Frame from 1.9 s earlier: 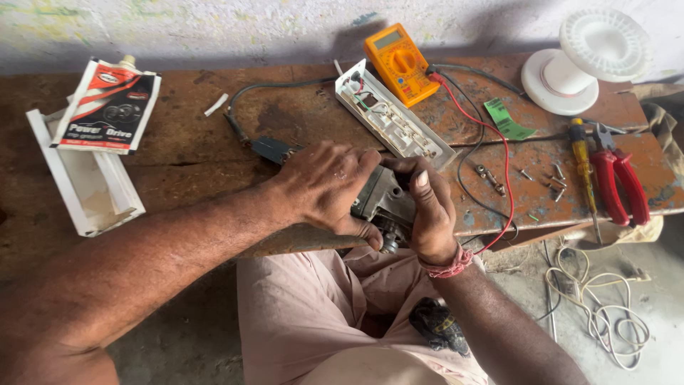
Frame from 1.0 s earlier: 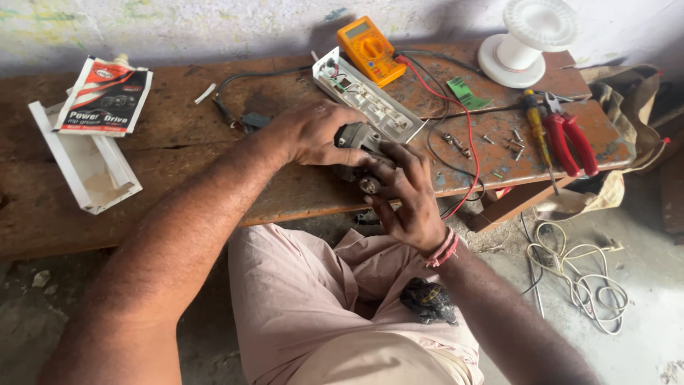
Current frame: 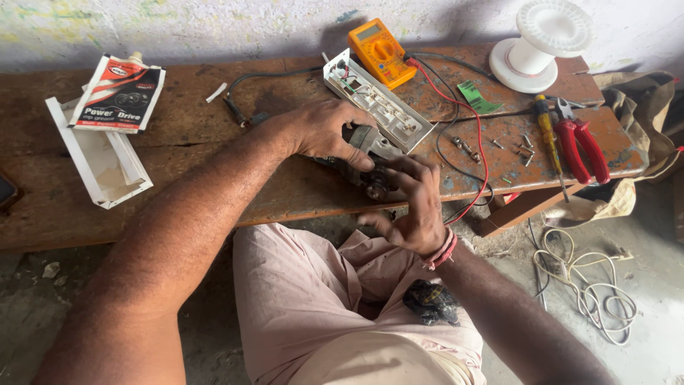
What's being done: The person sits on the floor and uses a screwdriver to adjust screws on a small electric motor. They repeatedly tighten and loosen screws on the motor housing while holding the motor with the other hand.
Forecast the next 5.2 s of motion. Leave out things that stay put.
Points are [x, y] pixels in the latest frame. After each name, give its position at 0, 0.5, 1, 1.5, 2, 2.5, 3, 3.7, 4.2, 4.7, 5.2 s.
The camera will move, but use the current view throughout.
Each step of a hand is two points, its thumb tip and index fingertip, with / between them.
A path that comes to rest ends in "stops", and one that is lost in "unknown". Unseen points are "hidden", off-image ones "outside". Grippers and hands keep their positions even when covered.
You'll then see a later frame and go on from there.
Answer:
angle grinder motor: [333, 145] [329, 149] [318, 133] stops
yellow-handled screwdriver: [549, 139] [549, 139] [549, 139] [549, 139] [549, 139] [549, 139] [549, 139] [549, 139] [549, 139] [549, 139] [539, 102]
small metal screw: hidden hidden hidden hidden [438, 141] [368, 127] [367, 127] hidden hidden hidden hidden
left hand: [367, 176]/[373, 136] [370, 171]/[370, 114] [347, 164]/[347, 109] [347, 165]/[342, 109] [348, 164]/[342, 111] [349, 164]/[344, 111] [349, 165]/[345, 113] [350, 166]/[346, 113] [349, 166]/[344, 112] [351, 163]/[345, 108] [349, 160]/[348, 110]
right hand: [360, 216]/[389, 170] [402, 198]/[427, 166] [528, 159]/[530, 157] [530, 154]/[545, 141] [452, 143]/[455, 135] [377, 138]/[381, 131] [374, 136]/[379, 133] [365, 127]/[371, 135] [372, 126]/[370, 133] [428, 96]/[436, 106] [531, 114]/[554, 101]

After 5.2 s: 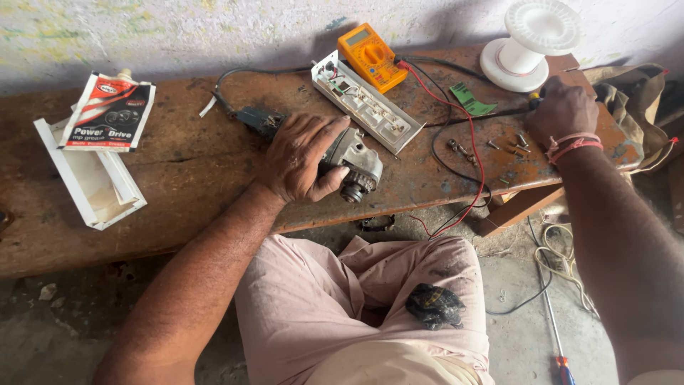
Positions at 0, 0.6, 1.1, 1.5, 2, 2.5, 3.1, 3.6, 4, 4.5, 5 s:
yellow-handled screwdriver: [535, 101] [478, 156] [461, 168] [457, 168] [457, 170] [455, 173] [453, 173] [455, 169] [453, 172] [459, 163] [455, 163]
left hand: [347, 171]/[343, 120] [368, 164]/[370, 120] [367, 165]/[370, 131] [369, 166]/[372, 133] [369, 167]/[370, 133] [369, 167]/[370, 135] [369, 166]/[371, 135] [368, 166]/[368, 135] [366, 164]/[359, 112] [365, 162]/[358, 125] [368, 163]/[358, 127]
right hand: [528, 112]/[550, 98] [511, 168]/[530, 165] [487, 180]/[493, 173] [481, 183]/[488, 176] [477, 190]/[488, 189] [469, 193]/[480, 195] [467, 194]/[476, 195] [471, 187]/[479, 177] [474, 176]/[471, 172] [480, 176]/[485, 166] [477, 168]/[472, 160]

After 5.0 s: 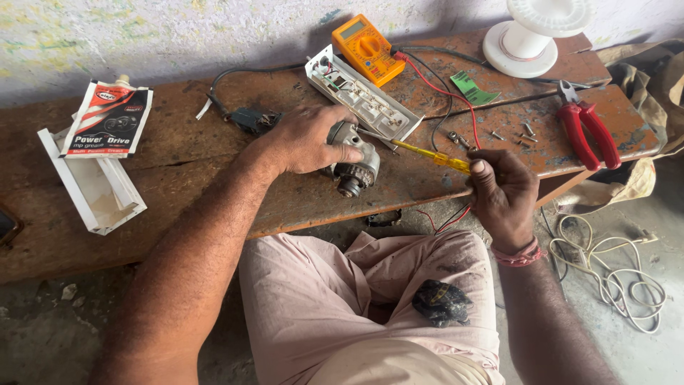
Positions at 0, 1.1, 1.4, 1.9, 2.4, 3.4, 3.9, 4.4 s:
yellow-handled screwdriver: [441, 158] [439, 153] [436, 151] [428, 156] [424, 151] [421, 153] [425, 161] [426, 165]
left hand: [360, 160]/[351, 123] [360, 136]/[349, 122] [350, 129]/[349, 122] [349, 131]/[347, 125] stops
right hand: [474, 161]/[470, 153] [471, 170]/[478, 157] [471, 173]/[478, 158] [469, 168]/[468, 159] [470, 170]/[473, 159] [469, 168]/[469, 160] [466, 172]/[465, 161] [457, 180]/[466, 165]

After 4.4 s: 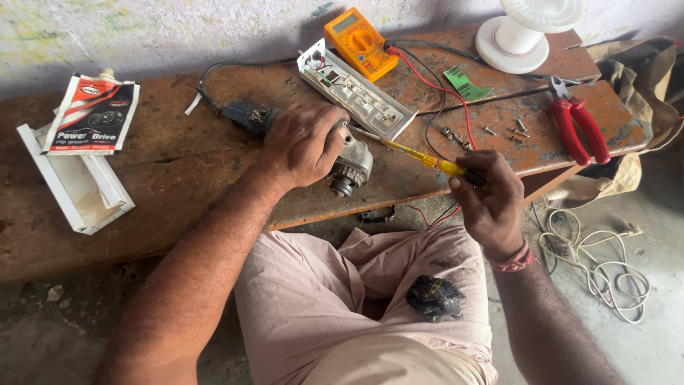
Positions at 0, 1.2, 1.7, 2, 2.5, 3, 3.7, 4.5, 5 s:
angle grinder motor: [301, 139] [300, 126] [301, 125] [296, 124] [296, 123] [294, 128] [301, 128] [304, 121] [304, 120]
yellow-handled screwdriver: [431, 160] [516, 102] [509, 101] stops
left hand: [340, 129]/[342, 119] [330, 171]/[341, 103] [311, 169]/[328, 111] [311, 166]/[319, 91] [336, 175]/[316, 94] [327, 170]/[317, 109] [344, 169]/[328, 104] [356, 161]/[329, 92] [343, 153]/[330, 94]
right hand: [452, 175]/[460, 161] [537, 122]/[534, 113] [533, 123]/[535, 113] [498, 129]/[492, 113] [488, 134]/[483, 121] [506, 129]/[510, 121] [514, 122]/[516, 119] [363, 144]/[358, 134] [349, 136]/[353, 128]

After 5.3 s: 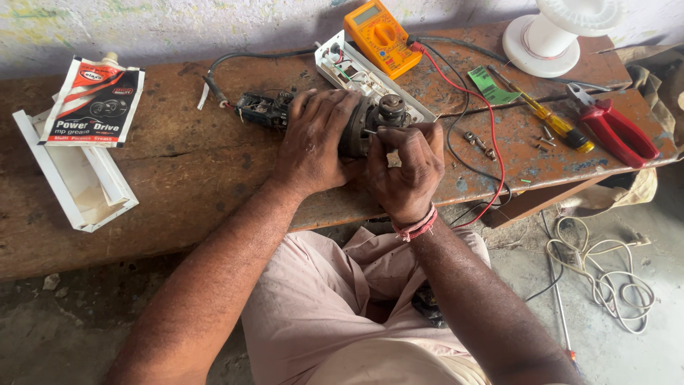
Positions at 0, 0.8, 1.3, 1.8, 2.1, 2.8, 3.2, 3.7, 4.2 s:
left hand: [363, 153]/[356, 91] [355, 160]/[361, 95] [359, 148]/[364, 114] [368, 137]/[363, 127] [366, 133]/[364, 121] [378, 121]/[373, 116] [391, 151]/[383, 148] [371, 169]/[350, 84] [363, 169]/[350, 95]
right hand: [376, 137]/[381, 133] [374, 140]/[375, 136] [385, 158]/[378, 136] [401, 150]/[407, 127] [401, 148]/[408, 125] [397, 148]/[410, 127] [388, 157]/[399, 150] [506, 133]/[509, 128] [564, 121]/[556, 119]

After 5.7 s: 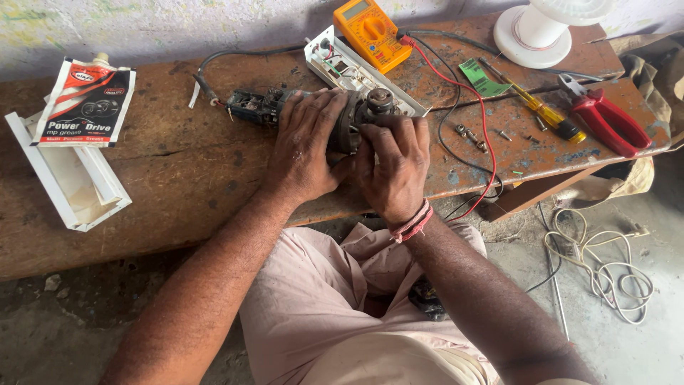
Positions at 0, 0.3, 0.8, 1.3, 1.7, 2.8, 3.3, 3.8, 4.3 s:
left hand: [355, 155]/[341, 91] [361, 154]/[340, 90] [357, 154]/[340, 90] [355, 160]/[343, 91] [360, 140]/[354, 121] [357, 133]/[348, 117] [357, 138]/[347, 120] [365, 153]/[348, 89] [370, 143]/[342, 82]
right hand: [365, 140]/[364, 127] [366, 139]/[365, 128] [359, 131]/[362, 121] [368, 159]/[365, 135] [386, 158]/[399, 125] [381, 157]/[398, 124] [381, 158]/[398, 124] [392, 161]/[404, 133] [558, 108]/[557, 99]

